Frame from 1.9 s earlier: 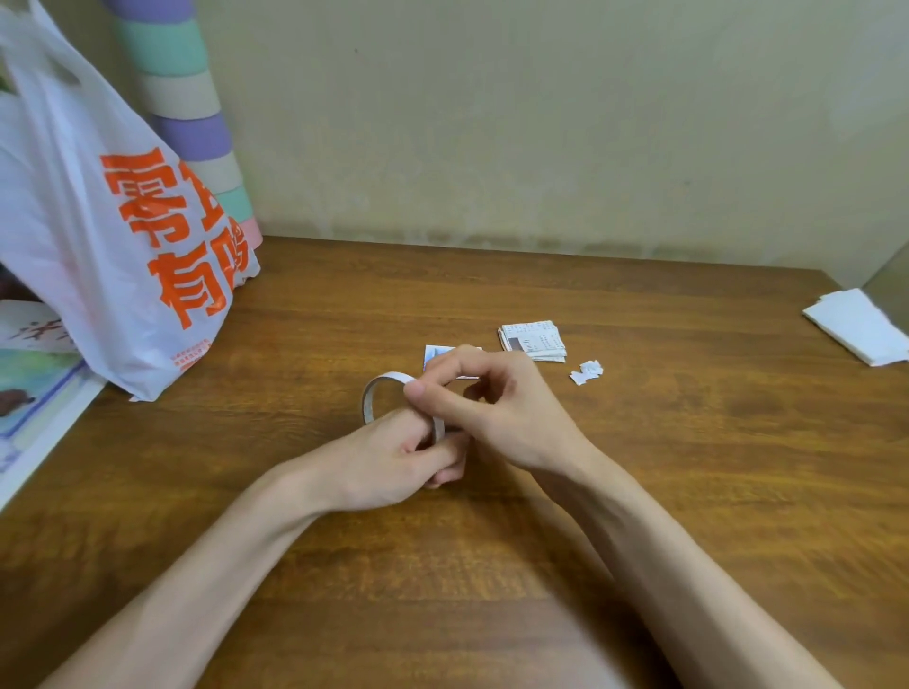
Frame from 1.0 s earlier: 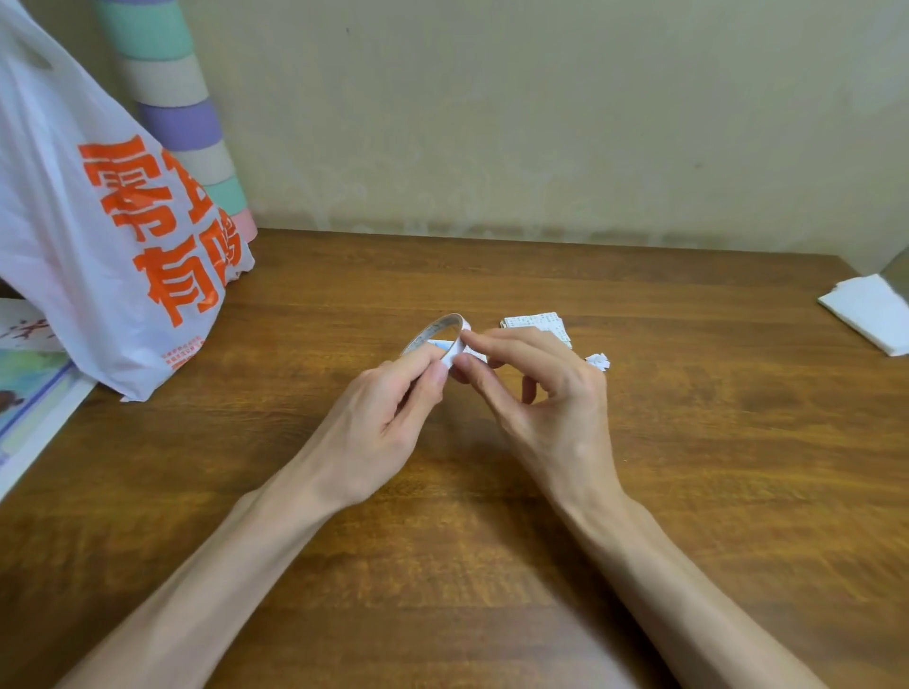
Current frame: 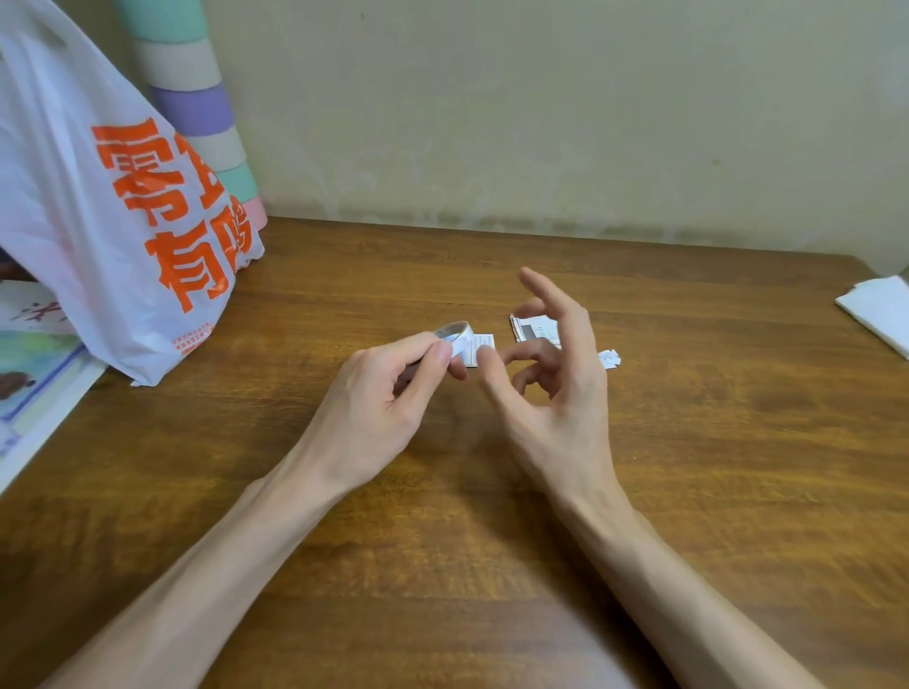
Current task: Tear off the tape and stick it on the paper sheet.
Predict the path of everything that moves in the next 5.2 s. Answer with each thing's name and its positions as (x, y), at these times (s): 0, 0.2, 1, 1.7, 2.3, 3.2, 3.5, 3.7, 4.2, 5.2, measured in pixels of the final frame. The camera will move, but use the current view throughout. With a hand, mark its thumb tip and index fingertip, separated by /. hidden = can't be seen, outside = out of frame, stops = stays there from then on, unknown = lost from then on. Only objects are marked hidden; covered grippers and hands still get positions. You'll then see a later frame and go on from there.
white tape roll: (440, 345) (441, 346) (440, 343) (448, 369) (433, 423) (360, 344) (362, 344) (362, 344) (357, 342) (369, 354)
small piece of tape: hidden hidden hidden hidden (459, 335) (446, 322) (446, 323) (446, 325) (443, 331) (439, 328)
left hand: (445, 336)/(458, 378) (445, 341)/(461, 377) (451, 352)/(452, 389) (446, 337)/(446, 392) (484, 366)/(513, 453) (441, 334)/(445, 332) (438, 334)/(445, 332) (438, 336)/(445, 334) (435, 339)/(440, 345) (437, 337)/(451, 340)
right hand: (487, 349)/(519, 285) (500, 340)/(501, 342) (473, 358)/(478, 342) (477, 353)/(478, 364) (471, 363)/(467, 344) (519, 327)/(456, 328) (516, 328)/(455, 325) (517, 328)/(453, 327) (515, 330)/(453, 332) (487, 340)/(442, 335)

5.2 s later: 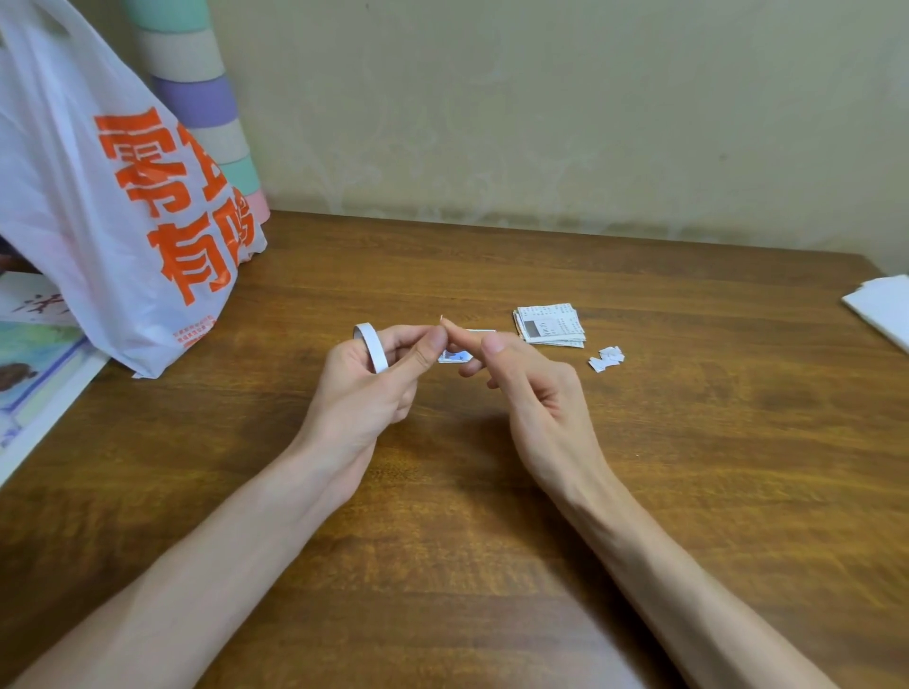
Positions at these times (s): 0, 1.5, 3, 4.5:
white tape roll: (371, 348) (366, 337) (362, 335) (390, 352)
left hand: (439, 331)/(453, 335) (435, 330)/(447, 331) (439, 337)/(446, 350) (462, 356)/(477, 369)
right hand: (490, 335)/(445, 329) (508, 322)/(452, 323) (511, 326)/(450, 332) (637, 348)/(615, 318)

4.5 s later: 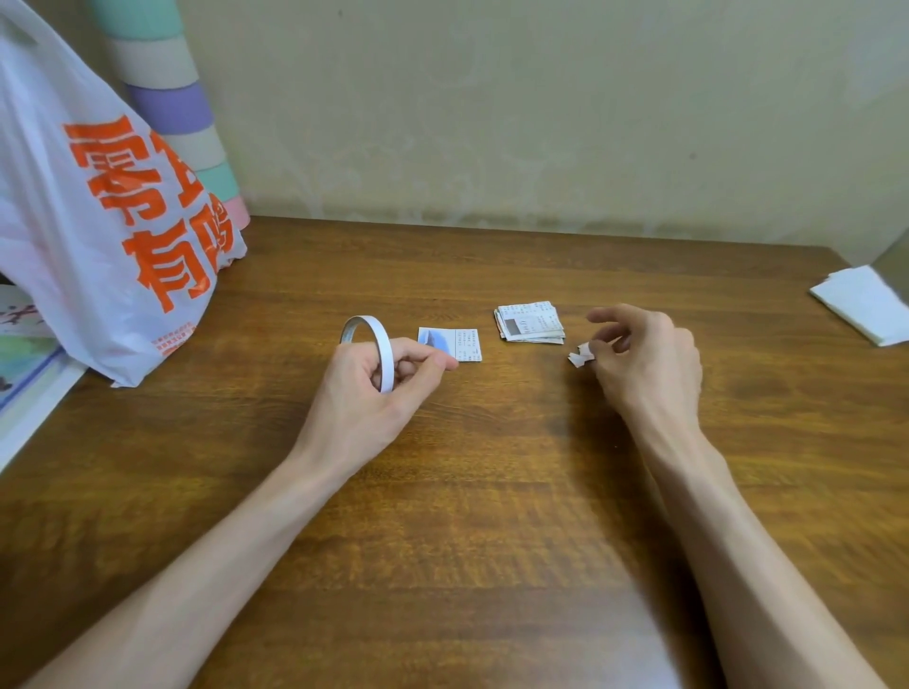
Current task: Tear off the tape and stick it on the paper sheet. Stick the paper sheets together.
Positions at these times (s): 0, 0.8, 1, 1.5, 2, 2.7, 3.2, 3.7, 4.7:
white tape roll: (369, 352) (371, 348) (372, 346) (356, 340) (330, 330) (331, 328) (333, 331) (319, 331) (337, 337)
small piece of tape: hidden (457, 333) (457, 333) (448, 334) (425, 332) (420, 316) (424, 312) (400, 306) (414, 304)
paper slip with blue picture: (450, 344) (450, 344) (450, 344) (450, 344) (450, 344) (450, 344) (450, 344) (439, 344) (447, 408)
left hand: (441, 355)/(456, 367) (438, 360)/(456, 330) (438, 357)/(459, 330) (441, 340)/(451, 336) (416, 328)/(419, 339) (409, 320)/(409, 321) (402, 314)/(410, 308) (381, 305)/(390, 300) (403, 323)/(408, 304)
right hand: (613, 342)/(592, 314) (474, 391)/(453, 350) (472, 385)/(453, 345) (464, 375)/(448, 344) (453, 389)/(428, 342) (440, 384)/(420, 322) (483, 349)/(475, 331) (448, 341)/(451, 332) (456, 399)/(460, 395)

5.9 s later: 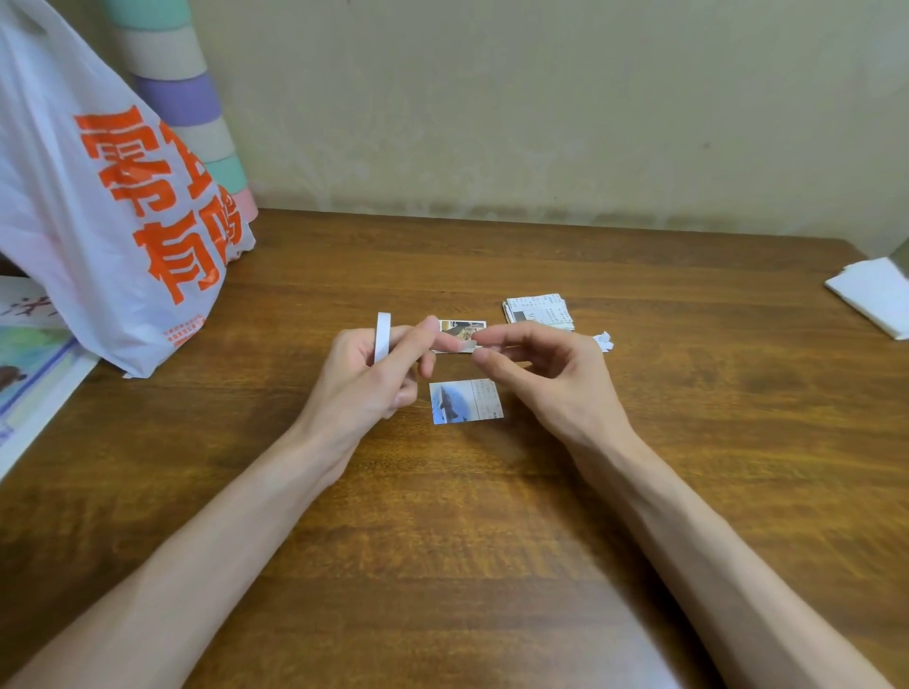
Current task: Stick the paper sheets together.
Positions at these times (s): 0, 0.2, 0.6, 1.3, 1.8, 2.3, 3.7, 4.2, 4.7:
white tape roll: (382, 338) (383, 339) (377, 337) (368, 343) (375, 350) (381, 346) (388, 345) (386, 345) (364, 341)
small piece of tape: (469, 344) (471, 344) (467, 342) (475, 369) (476, 373) (476, 372) (475, 384) (461, 392) hidden
left hand: (432, 317)/(459, 348) (434, 318)/(461, 347) (428, 318)/(452, 345) (452, 412)/(460, 358) (452, 407)/(462, 342) (454, 409)/(480, 342) (448, 410)/(457, 386) (448, 414)/(455, 386) (454, 392)/(446, 366)
right hand: (481, 353)/(480, 344) (484, 346)/(483, 349) (479, 344)/(476, 357) (486, 361)/(474, 397) (487, 366)/(476, 404) (486, 365)/(476, 401) (484, 379)/(498, 387) (468, 387)/(483, 384) (467, 387)/(484, 387)

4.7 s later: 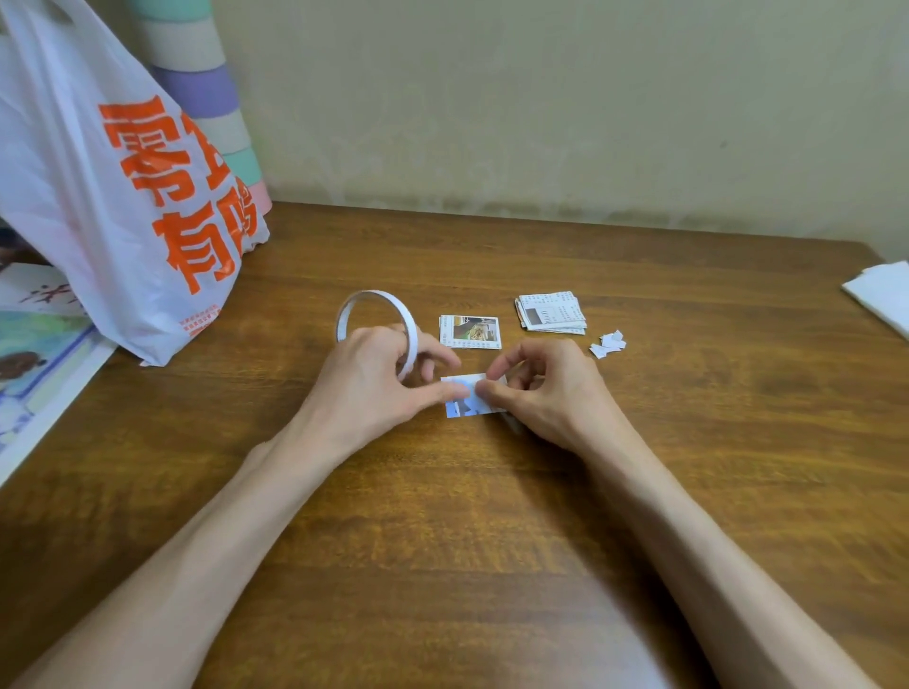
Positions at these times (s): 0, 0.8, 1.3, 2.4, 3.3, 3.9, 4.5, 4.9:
white tape roll: (378, 334) (388, 340) (379, 341) (368, 324) (372, 331) (354, 326) (361, 331) (371, 340)
paper slip with green picture and brown photo: (470, 331) (470, 331) (470, 331) (472, 364) (473, 378) (483, 390) (476, 399) (475, 399)
left hand: (466, 387)/(459, 361) (477, 403)/(461, 369) (464, 414)/(455, 374) (455, 344)/(451, 335) (457, 356)/(450, 363) (429, 344)/(437, 338) (432, 358)/(442, 346) (447, 385)/(451, 362)
right hand: (479, 382)/(496, 383) (472, 372)/(497, 352) (486, 336)/(474, 342) (475, 355)/(478, 358) (491, 357)/(493, 360) (501, 366)/(505, 372) (490, 373)/(495, 379) (489, 372)/(492, 378)

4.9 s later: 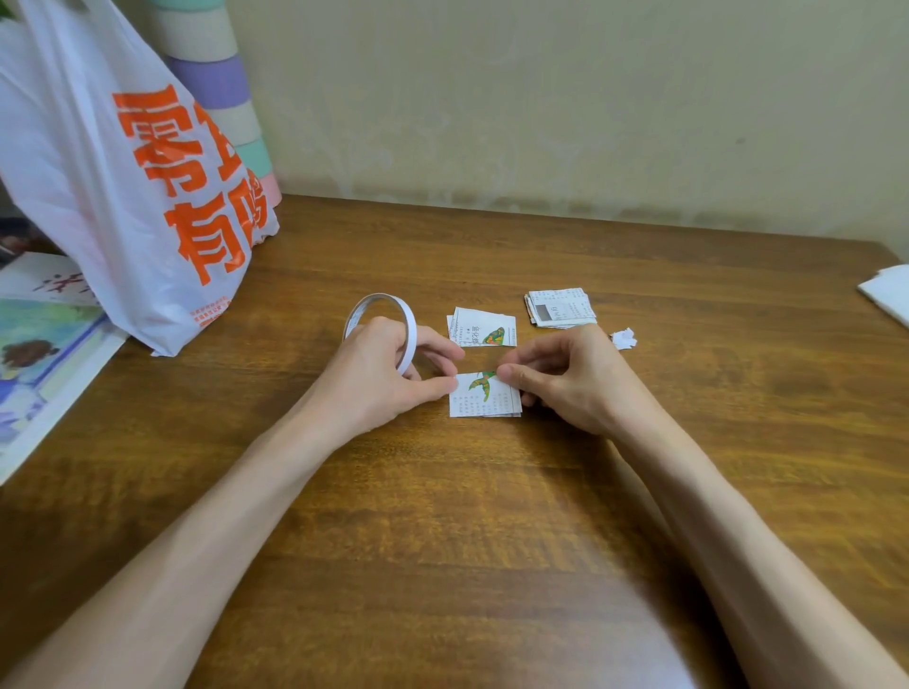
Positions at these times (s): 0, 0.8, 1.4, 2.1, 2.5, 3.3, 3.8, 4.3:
paper slip with green picture and brown photo: (484, 395) (486, 396) (481, 395) (481, 395) (483, 395) (482, 396) (480, 392) (482, 352)
left hand: (456, 380)/(461, 357) (456, 385)/(462, 364) (474, 404)/(469, 367) (475, 405)/(470, 371) (473, 406)/(469, 373) (474, 408)/(467, 374) (469, 392)/(458, 377) (464, 340)/(461, 354)
right hand: (499, 368)/(502, 374) (486, 380)/(496, 369) (461, 378)/(486, 350) (457, 385)/(490, 346) (507, 376)/(499, 348) (483, 401)/(504, 381) (488, 388)/(500, 373) (485, 340)/(476, 360)

